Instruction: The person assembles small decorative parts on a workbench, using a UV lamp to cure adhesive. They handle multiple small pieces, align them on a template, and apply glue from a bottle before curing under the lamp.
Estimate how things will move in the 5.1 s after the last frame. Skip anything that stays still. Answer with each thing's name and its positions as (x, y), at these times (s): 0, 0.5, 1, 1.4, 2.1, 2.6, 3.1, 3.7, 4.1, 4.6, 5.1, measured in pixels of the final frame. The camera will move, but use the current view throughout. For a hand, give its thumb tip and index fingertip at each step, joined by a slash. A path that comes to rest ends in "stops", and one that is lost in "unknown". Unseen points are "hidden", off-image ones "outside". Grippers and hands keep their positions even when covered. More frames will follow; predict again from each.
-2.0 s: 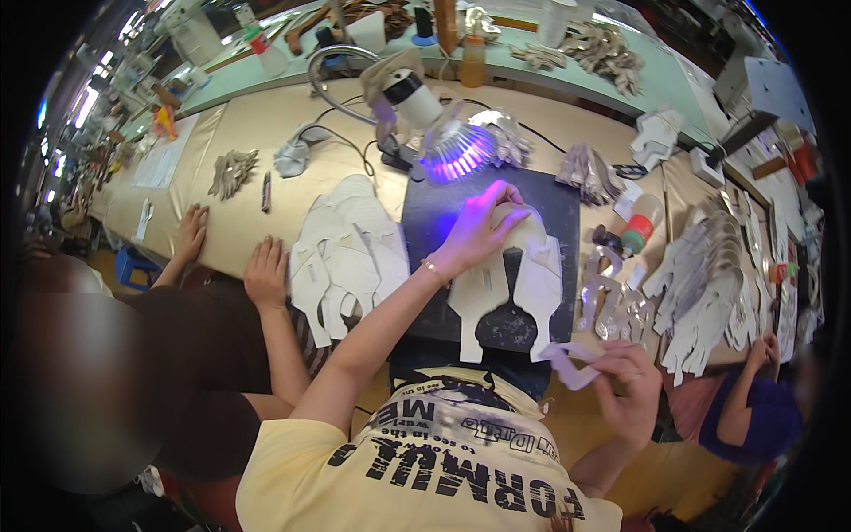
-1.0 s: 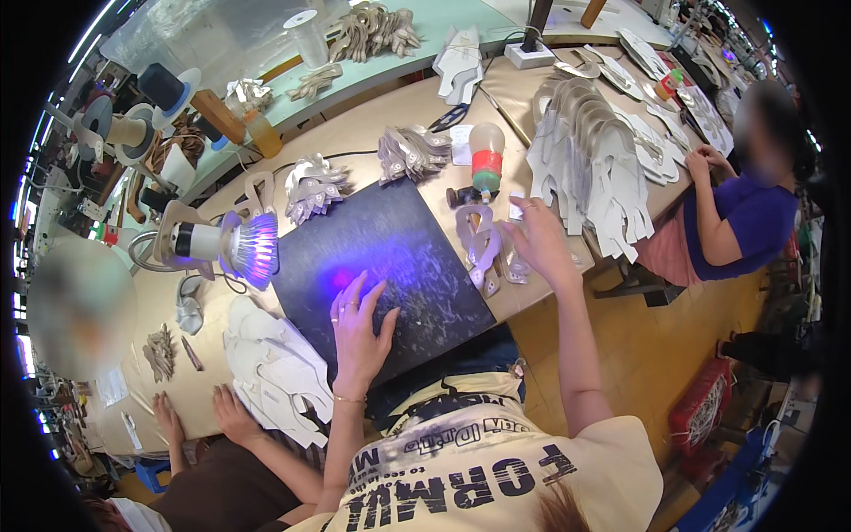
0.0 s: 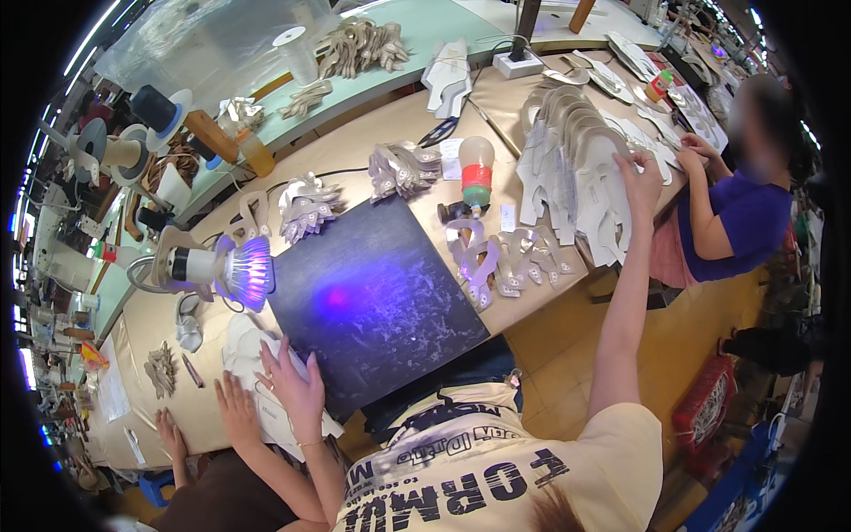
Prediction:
white shoe upper: (608, 193) (558, 204) (405, 287) stops
glue bottle with red band and green cap: (476, 173) (476, 173) (481, 169) (495, 160) (484, 180) stops
bunch of metallic U-shaped trim pieces: hidden hidden hidden hidden hidden hidden hidden hidden (311, 199) (296, 201) (282, 191)
left hand: (306, 357)/(286, 337) (369, 322)/(363, 296) (370, 297)/(347, 274) (366, 288)/(348, 271) (533, 466)/(537, 464) (241, 386)/(220, 388) (240, 379)/(229, 384) (251, 381)/(238, 383) (256, 380)/(240, 384) (253, 383)/(238, 386) (264, 387)/(240, 389)
right hand: (618, 156)/(633, 153) (610, 187)/(629, 172) (476, 157)/(514, 137) (498, 143)/(492, 153) (331, 293)/(325, 270) (281, 375)/(277, 353) (278, 363)/(276, 325) (310, 342)/(303, 324) (304, 197)/(304, 170) (273, 200)/(278, 190) (271, 186)/(277, 174)

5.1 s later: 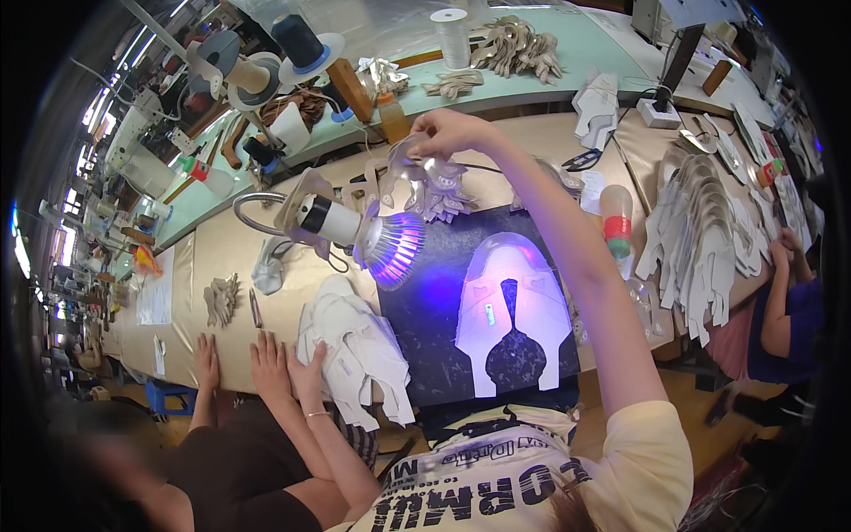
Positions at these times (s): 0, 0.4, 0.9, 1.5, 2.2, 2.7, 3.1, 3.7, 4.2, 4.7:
bunch of metallic U-shaped trim pieces: (419, 168) (416, 179) (435, 182) (447, 194) (412, 342) (398, 337) (407, 335) (397, 332) (404, 326) (399, 317)
metallic U-shaped trim piece: hidden hidden hidden hidden hidden (439, 176) (480, 203) (432, 179) (437, 173) (492, 235)
left hand: (322, 346)/(296, 340) (315, 339)/(286, 334) (375, 323)/(358, 307) (417, 322)/(401, 302) (387, 337)/(399, 317) (374, 328)/(385, 316) (384, 323)/(396, 312) (375, 326)/(383, 313) (381, 320)/(391, 305) (376, 311)/(383, 294)
right hand: (411, 159)/(417, 149) (413, 171)/(418, 161) (428, 172)/(437, 157) (450, 193)/(444, 180) (440, 211)/(454, 212) (441, 157)/(448, 157) (470, 172)/(459, 166) (438, 182)/(445, 166) (447, 158)/(451, 152) (474, 233)/(470, 231)

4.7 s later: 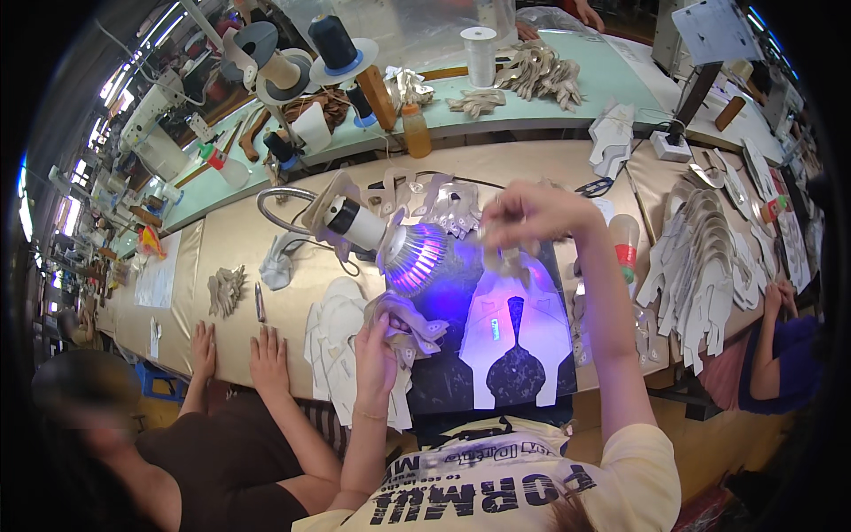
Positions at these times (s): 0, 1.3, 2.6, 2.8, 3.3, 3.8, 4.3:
bunch of metallic U-shaped trim pieces: (406, 325) (414, 349) (404, 370) (400, 367) (408, 375) (410, 378) (414, 385)
metallic U-shaped trim piece: (505, 253) (484, 321) (493, 324) (500, 319) (505, 325) (498, 344) (505, 373)
left hand: (384, 317)/(393, 300) (403, 316)/(419, 303) (399, 315)/(420, 310) (404, 319)/(426, 314) (412, 324)/(440, 315) (412, 326)/(443, 318) (411, 325)/(450, 314)
right hand: (490, 249)/(485, 247) (436, 301)/(436, 291) (458, 336)/(461, 316) (460, 325)/(464, 296) (469, 310)/(480, 294) (468, 306)/(485, 312) (469, 328)/(481, 334)

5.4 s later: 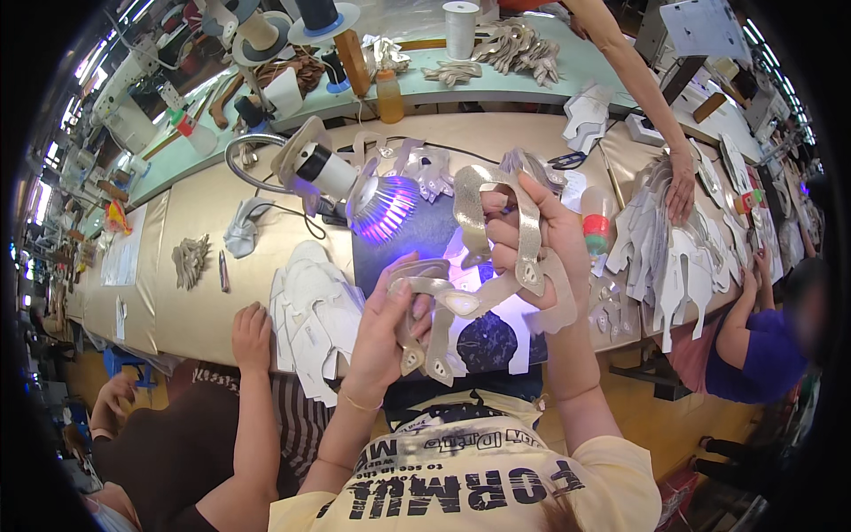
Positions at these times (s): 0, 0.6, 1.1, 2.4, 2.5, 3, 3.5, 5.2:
bunch of metallic U-shaped trim pieces: (425, 319) (410, 331) (217, 316) (202, 336) stops
metallic U-shaped trim piece: (489, 193) (498, 192) (486, 195) (495, 218) (490, 220) (508, 244) (506, 244) (473, 288)
metallic U-shaped trim piece: (548, 303) (546, 303) (535, 299) (555, 325) (553, 330) (560, 327) (558, 325) (574, 201)
left hand: (404, 279)/(421, 255) (395, 302)/(402, 272) (190, 285)/(198, 287) (448, 290)/(422, 242) (458, 292)/(441, 246) (448, 311)/(485, 286) (446, 314)/(486, 279) (505, 311)/(513, 286)
right hand: (527, 175)/(502, 195) (530, 175)/(515, 196) (517, 170)/(502, 198) (522, 193)/(522, 227) (514, 196)/(515, 232) (543, 196)/(522, 219) (540, 191)/(525, 230) (600, 184)/(570, 176)

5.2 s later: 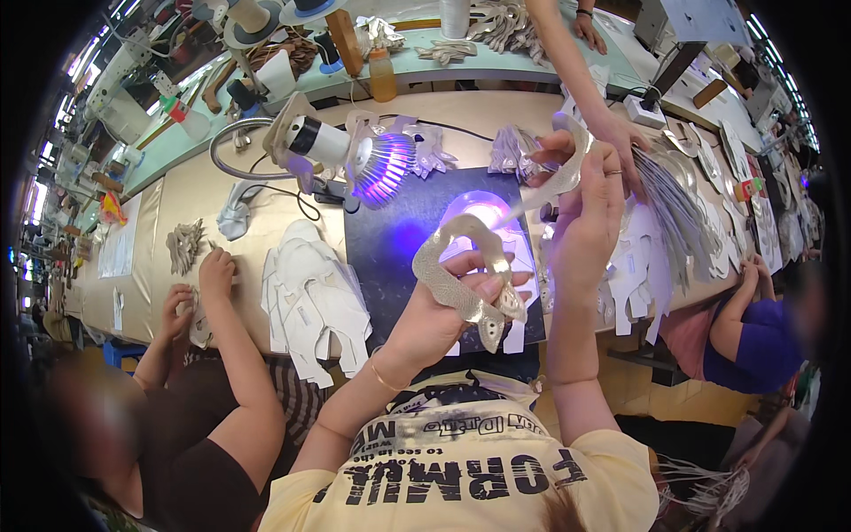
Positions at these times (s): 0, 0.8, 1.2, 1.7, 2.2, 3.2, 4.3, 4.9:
metallic U-shaped trim piece: (465, 259) (452, 248) (440, 250) (272, 246) (221, 265) (232, 278) hidden hidden
metallic U-shaped trim piece: (565, 166) (579, 185) (579, 183) (589, 189) (566, 192) (533, 227) (519, 238) (515, 232)
left hand: (496, 279)/(505, 255) (482, 266)/(496, 244) (468, 268)/(486, 242) (269, 253)/(282, 236) (223, 225)/(228, 217) (174, 269)/(182, 256) (479, 254)/(508, 245) (478, 261)/(475, 215)
right hand: (591, 149)/(561, 141) (612, 166)/(582, 156) (611, 169)/(580, 163) (620, 174)/(587, 173) (582, 173)/(563, 178) (538, 194)/(527, 212) (547, 227)/(542, 191) (507, 230)/(507, 177)

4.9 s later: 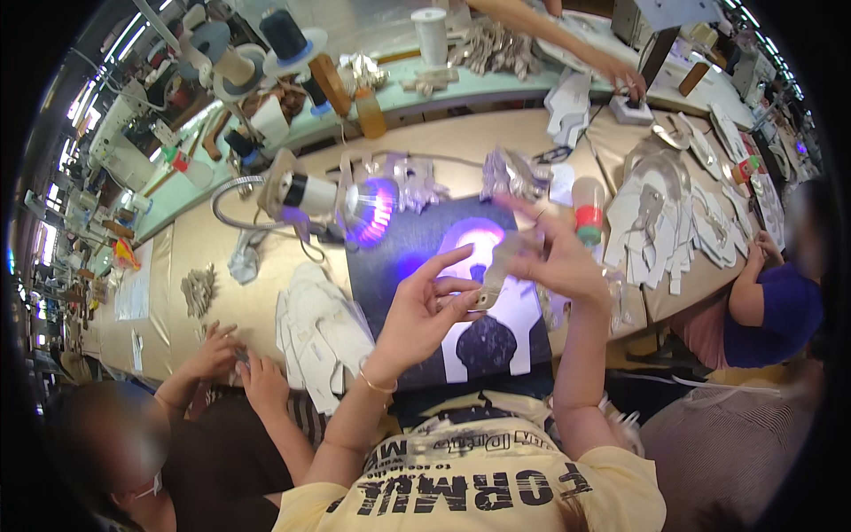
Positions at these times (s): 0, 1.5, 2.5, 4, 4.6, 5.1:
metallic U-shaped trim piece: (508, 263) (585, 128) (608, 146) (598, 143) hidden hidden
left hand: (474, 296)/(468, 251) (419, 234)/(419, 228) (424, 238)/(425, 231) (425, 242)/(426, 233) stops
right hand: (499, 262)/(496, 209) (577, 105)/(575, 100) (597, 125)/(593, 114) (601, 163)/(597, 141) (599, 165)/(594, 148) (598, 195)/(585, 159)

